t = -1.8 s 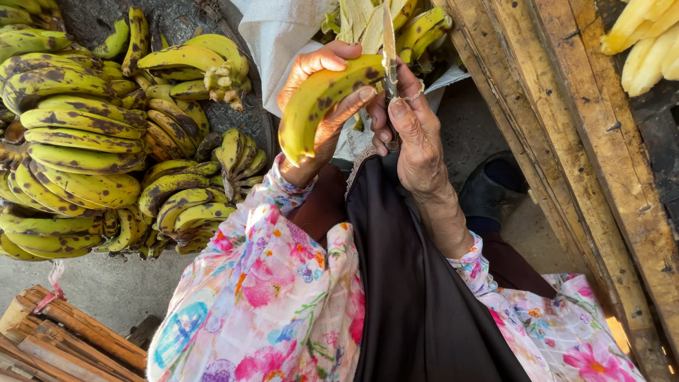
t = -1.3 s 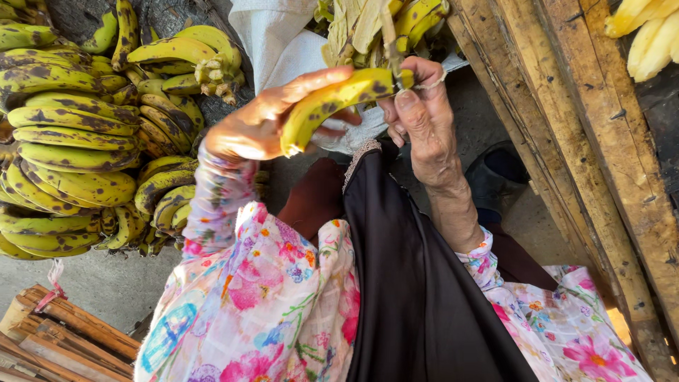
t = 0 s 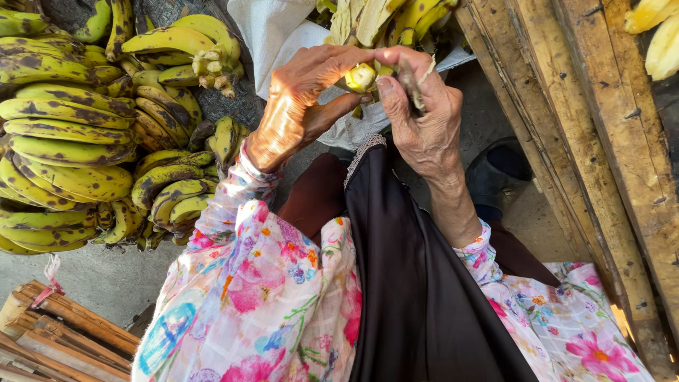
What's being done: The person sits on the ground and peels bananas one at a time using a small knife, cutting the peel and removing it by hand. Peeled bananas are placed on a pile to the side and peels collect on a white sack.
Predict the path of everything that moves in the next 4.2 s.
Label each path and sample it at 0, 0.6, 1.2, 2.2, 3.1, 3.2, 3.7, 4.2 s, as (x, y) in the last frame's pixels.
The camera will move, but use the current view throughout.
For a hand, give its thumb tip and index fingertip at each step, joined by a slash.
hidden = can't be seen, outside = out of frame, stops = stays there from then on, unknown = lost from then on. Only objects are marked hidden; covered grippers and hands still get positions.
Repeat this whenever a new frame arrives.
small knife: (414, 90) (441, 71) (430, 62) (425, 85) (373, 96) (384, 94) (435, 71) (459, 58)
spotted yellow banana: (361, 81) (367, 91) (271, 17) (343, 63) (364, 63) (361, 65) (361, 76) (357, 69)
left hand: (364, 99)/(367, 51) (374, 106)/(379, 58) outside (330, 66)/(358, 30) (364, 90)/(364, 40) (366, 89)/(363, 41) (369, 95)/(355, 54) (362, 88)/(364, 51)
right hand: (382, 80)/(386, 61) (400, 75)/(396, 72) (379, 92)/(394, 82) (385, 77)/(388, 78) (350, 105)/(393, 57) (359, 84)/(387, 59) (365, 90)/(382, 63) (388, 85)/(389, 75)

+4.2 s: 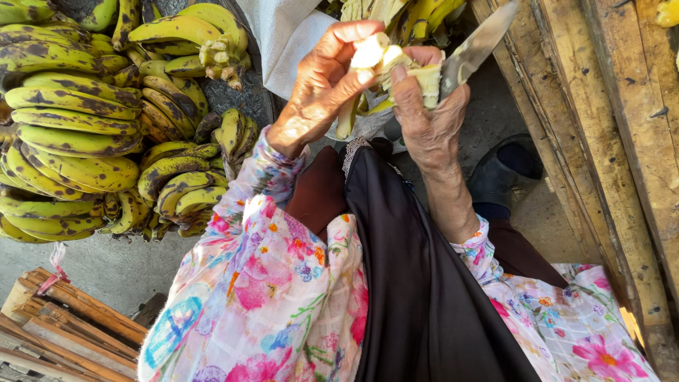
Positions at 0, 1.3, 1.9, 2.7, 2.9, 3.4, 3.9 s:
small knife: (473, 51) (406, 69) (378, 74) (343, 79) (340, 79) (332, 68) (337, 63)
spotted yellow banana: (367, 62) (334, 51) (319, 49) (314, 35) (313, 30) (330, 50) (346, 68)
banana peel: (420, 81) (374, 46) (391, 34) (339, 13) stops
left hand: (371, 81)/(375, 42) outside/(337, 7) outside/(308, 2) unknown
right hand: (399, 78)/(400, 68) (362, 90)/(365, 92) (422, 66)/(432, 23) (368, 102)/(364, 75) (366, 101)/(365, 74) (362, 94)/(369, 72) (367, 92)/(376, 73)

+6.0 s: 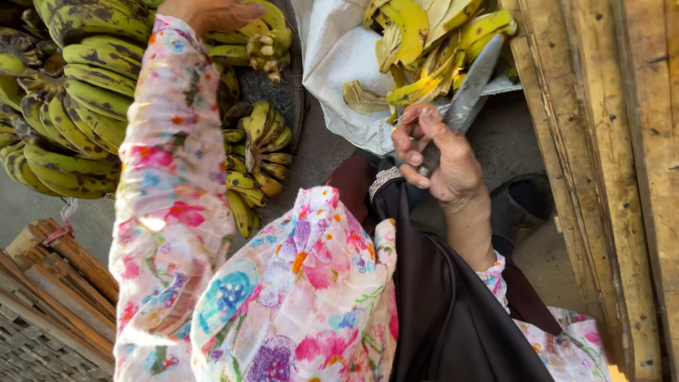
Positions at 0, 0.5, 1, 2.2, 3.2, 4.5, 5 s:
small knife: (467, 95) (388, 116) (407, 76) (404, 73) (473, 86) (389, 64) (370, 75)
spotted yellow banana: hidden hidden hidden (364, 61) (407, 93) (365, 34) hidden
small bunch of bananas: (249, 37) (248, 22) (246, 3) (243, 9) stops
right hand: (433, 114)/(413, 119) (373, 143)/(355, 148) (416, 120)/(406, 85) (418, 110)/(419, 90) (419, 101)/(426, 87) (416, 120)/(410, 78) (392, 127)/(388, 85)

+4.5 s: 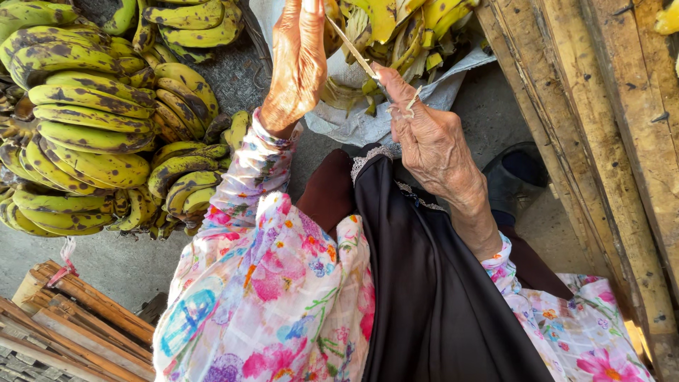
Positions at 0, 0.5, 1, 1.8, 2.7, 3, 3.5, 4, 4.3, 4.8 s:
small knife: (359, 55) (341, 69) (379, 61) (377, 69) (425, 72) (449, 75) (506, 66) (437, 63) (458, 62) (411, 71)
spotted yellow banana: (330, 28) hidden hidden (359, 62) (395, 71) (400, 74) (397, 73) (382, 58) (378, 72) (383, 77)
banana peel: hidden hidden hidden hidden hidden hidden (423, 83) (420, 62) (424, 63) (413, 58)
right hand: (396, 107)/(382, 66) (373, 118)/(361, 76) (370, 103)/(378, 67) (379, 93)/(383, 81) (393, 90)/(402, 76) (412, 85)/(407, 87) (420, 72)/(423, 76) (395, 88)/(402, 73) (398, 91)/(406, 77) (376, 99)/(409, 62)

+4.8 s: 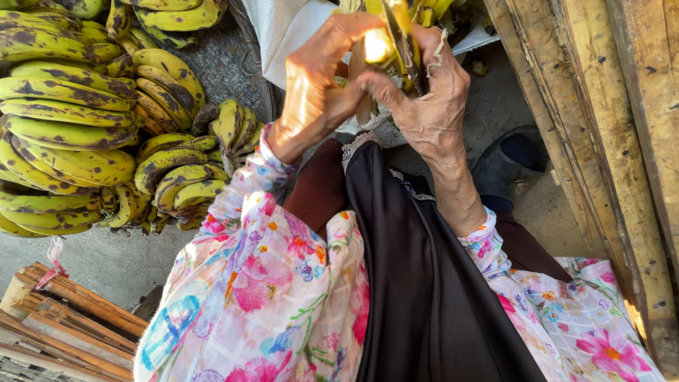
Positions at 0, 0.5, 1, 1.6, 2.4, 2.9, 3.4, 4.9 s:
small knife: (404, 51) (454, 57) (507, 34) (431, 47) (424, 41) (352, 37) (337, 65) (334, 18)
spotted yellow banana: (373, 58) (371, 87) (318, 49) (358, 73) (336, 39) (323, 27) (311, 16) (357, 55)
banana peel: (405, 37) (407, 44) (456, 36) (398, 17) stops
left hand: (379, 71)/(375, 24) (386, 82)/(384, 39) (313, 33)/(322, 10) (362, 60)/(386, 19) outside unknown
right hand: (367, 83)/(401, 41) (389, 72)/(405, 65) (426, 39)/(436, 39) (386, 54)/(396, 45) (358, 83)/(359, 81) (376, 87)/(373, 51) (369, 95)/(364, 67) (365, 74)/(380, 43)

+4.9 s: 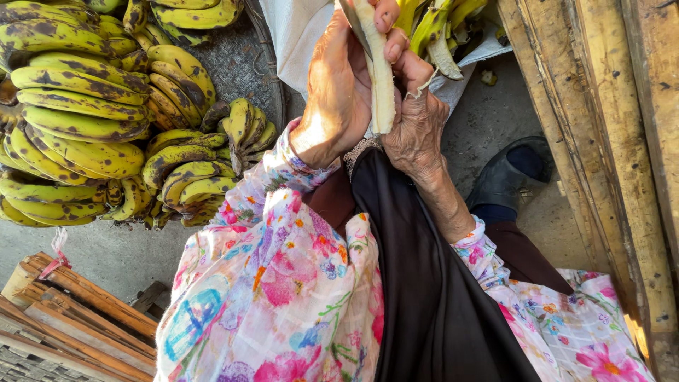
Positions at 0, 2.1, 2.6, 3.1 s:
small knife: (355, 27) (427, 4) (430, 6) (447, 16)
small bunch of bananas: (196, 11) hidden (176, 18) (191, 31)
right hand: (382, 82)/(398, 53) (413, 74)/(405, 60) (414, 76)/(402, 64) (425, 78)/(415, 66)

